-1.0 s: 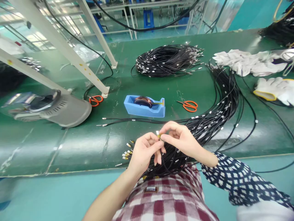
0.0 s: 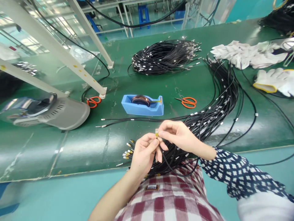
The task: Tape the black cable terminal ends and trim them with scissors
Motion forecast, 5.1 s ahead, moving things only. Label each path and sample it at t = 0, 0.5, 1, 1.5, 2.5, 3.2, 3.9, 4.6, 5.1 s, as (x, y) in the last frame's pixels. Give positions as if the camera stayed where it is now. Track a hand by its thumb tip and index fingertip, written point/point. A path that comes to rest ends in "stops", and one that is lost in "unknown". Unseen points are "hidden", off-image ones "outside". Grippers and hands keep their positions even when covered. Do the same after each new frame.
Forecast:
black cable with white terminal: (165, 161) (160, 151) (161, 154) (164, 154) (157, 149) (155, 146) (157, 133) (155, 140) (149, 140)
left hand: (159, 138)/(160, 141) (162, 138)/(157, 141) (159, 136)/(158, 140) (159, 136)/(160, 140) (151, 133)/(149, 136) (144, 130)/(145, 134) unknown
right hand: (157, 133)/(160, 136) (159, 135)/(161, 138) (156, 133)/(161, 136) (156, 131)/(157, 130) (159, 158)/(163, 156) (165, 149)/(162, 147) (217, 110)/(214, 108) (204, 108)/(200, 109) (175, 131)/(171, 131)

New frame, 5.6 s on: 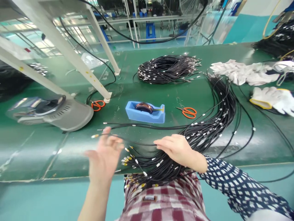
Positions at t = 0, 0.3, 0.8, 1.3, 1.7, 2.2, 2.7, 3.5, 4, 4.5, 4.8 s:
black cable with white terminal: (147, 145) (157, 146) (164, 140) (165, 156) (159, 155) (158, 156) (157, 157) (156, 155) (156, 155) hidden hidden
left hand: (107, 144)/(117, 132) (164, 149)/(165, 148) (136, 137)/(135, 136) (157, 155)/(161, 149) (151, 152)/(152, 162) (153, 155)/(154, 163) (155, 153)/(154, 163) (154, 151)/(153, 162) (155, 152)/(154, 162) (145, 161)/(140, 169) (148, 152)/(145, 160)
right hand: (158, 146)/(155, 143) (164, 148)/(162, 144) (193, 133)/(188, 131) (168, 154)/(168, 154) (160, 156)/(163, 161) (160, 155)/(162, 160) (158, 155)/(161, 165) (156, 155)/(158, 164) (157, 155)/(158, 165) (165, 130)/(167, 129) (167, 127)/(168, 129)

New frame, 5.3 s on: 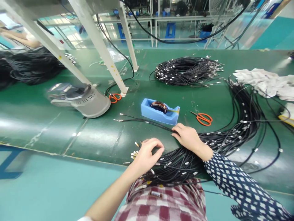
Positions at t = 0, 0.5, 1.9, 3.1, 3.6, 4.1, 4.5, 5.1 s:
black cable with white terminal: (163, 126) (171, 127) (168, 149) (185, 162) (185, 165) (185, 167) stops
orange-handled scissors: (203, 118) (203, 118) (203, 119) (206, 166) (206, 169) (205, 172) stops
left hand: (162, 148)/(163, 151) (156, 137)/(155, 129) (174, 148)/(178, 146) (176, 165)/(183, 164) (175, 167)/(184, 166) (175, 168)/(183, 167) (176, 170)/(182, 169) (176, 171)/(182, 169)
right hand: (175, 132)/(175, 131) (184, 132)/(184, 133) (205, 120)/(203, 120) (200, 165)/(215, 168) (202, 168)/(216, 174) (201, 171)/(216, 175) (201, 171)/(215, 174) (204, 172)/(216, 175)

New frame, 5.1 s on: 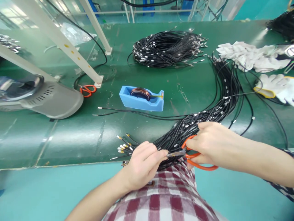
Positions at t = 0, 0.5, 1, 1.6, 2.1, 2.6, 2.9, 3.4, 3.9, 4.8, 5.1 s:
black cable with white terminal: (166, 155) (167, 159) (166, 156) (167, 157) (167, 155) (156, 146) (157, 144) (160, 145) (150, 170) (157, 172) (157, 173)
orange-handled scissors: (191, 153) (190, 157) (190, 156) (190, 158) (189, 156) (188, 141) (180, 137) (178, 134) (195, 100) (190, 103) (190, 103)
left hand: (163, 156)/(168, 154) (162, 158)/(169, 156) (163, 157)/(168, 156) (163, 157)/(168, 156) (163, 156)/(167, 156) (158, 147)/(162, 147) (158, 146)/(162, 145) (163, 146)/(164, 149) (142, 136)/(144, 140) (156, 141)/(153, 144) (156, 141)/(154, 144)
right hand: (191, 151)/(201, 152) (191, 154)/(204, 157) (189, 153)/(199, 154) (190, 158)/(207, 161) (189, 152)/(198, 156) (175, 145)/(185, 144) (165, 147)/(169, 139) (165, 144)/(165, 138) (188, 104)/(192, 102) (159, 97)/(160, 99) (161, 96)/(163, 98)

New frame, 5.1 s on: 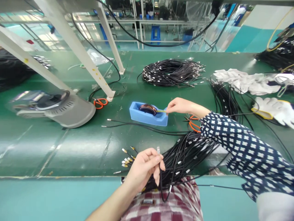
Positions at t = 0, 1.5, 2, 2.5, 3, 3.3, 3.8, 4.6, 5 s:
black cable with white terminal: (162, 190) (159, 188) (162, 178) (163, 180) (164, 181) (166, 183) (166, 183) (167, 183) (162, 182)
left hand: (161, 156)/(159, 160) (160, 152)/(157, 155) (166, 146)/(163, 149) (163, 146)/(160, 149) (162, 146)/(160, 141) (164, 150)/(163, 140) (165, 151)/(165, 140) (164, 151)/(165, 140) (160, 145)/(161, 141)
right hand: (166, 112)/(167, 115) (169, 123)/(170, 124) (168, 144)/(168, 151) (169, 135)/(163, 139) (168, 145)/(167, 147) (164, 148)/(165, 151) (164, 147)/(164, 151) (161, 147)/(165, 151) (161, 146)/(166, 150)

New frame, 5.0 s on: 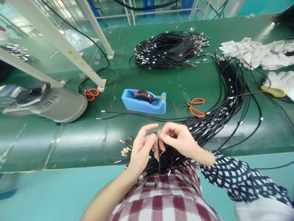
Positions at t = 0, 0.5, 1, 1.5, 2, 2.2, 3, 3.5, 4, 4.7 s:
black cable with white terminal: (160, 171) (156, 167) (157, 167) (157, 170) (158, 170) (158, 172) (160, 173) (160, 172) (154, 146) (161, 142)
piece of amber tape: (158, 136) (159, 134) (157, 135) (158, 135) (156, 135) (157, 136) (158, 138) (157, 134) (161, 137) (166, 139)
left hand: (157, 134)/(158, 129) (160, 137)/(156, 141) (159, 137)/(156, 140) (158, 137)/(158, 141) (157, 136)/(158, 141) (157, 137)/(158, 144) (162, 139)/(157, 143) (160, 137)/(157, 140) (157, 143)/(157, 143) (167, 142)/(165, 141)
right hand: (158, 135)/(163, 139) (165, 127)/(158, 132) (159, 135)/(160, 137) (158, 134)/(157, 136) (159, 135)/(159, 136) (159, 135)/(160, 137) (160, 136)/(162, 139) (160, 133)/(158, 137) (169, 130)/(167, 136) (169, 134)/(169, 138)

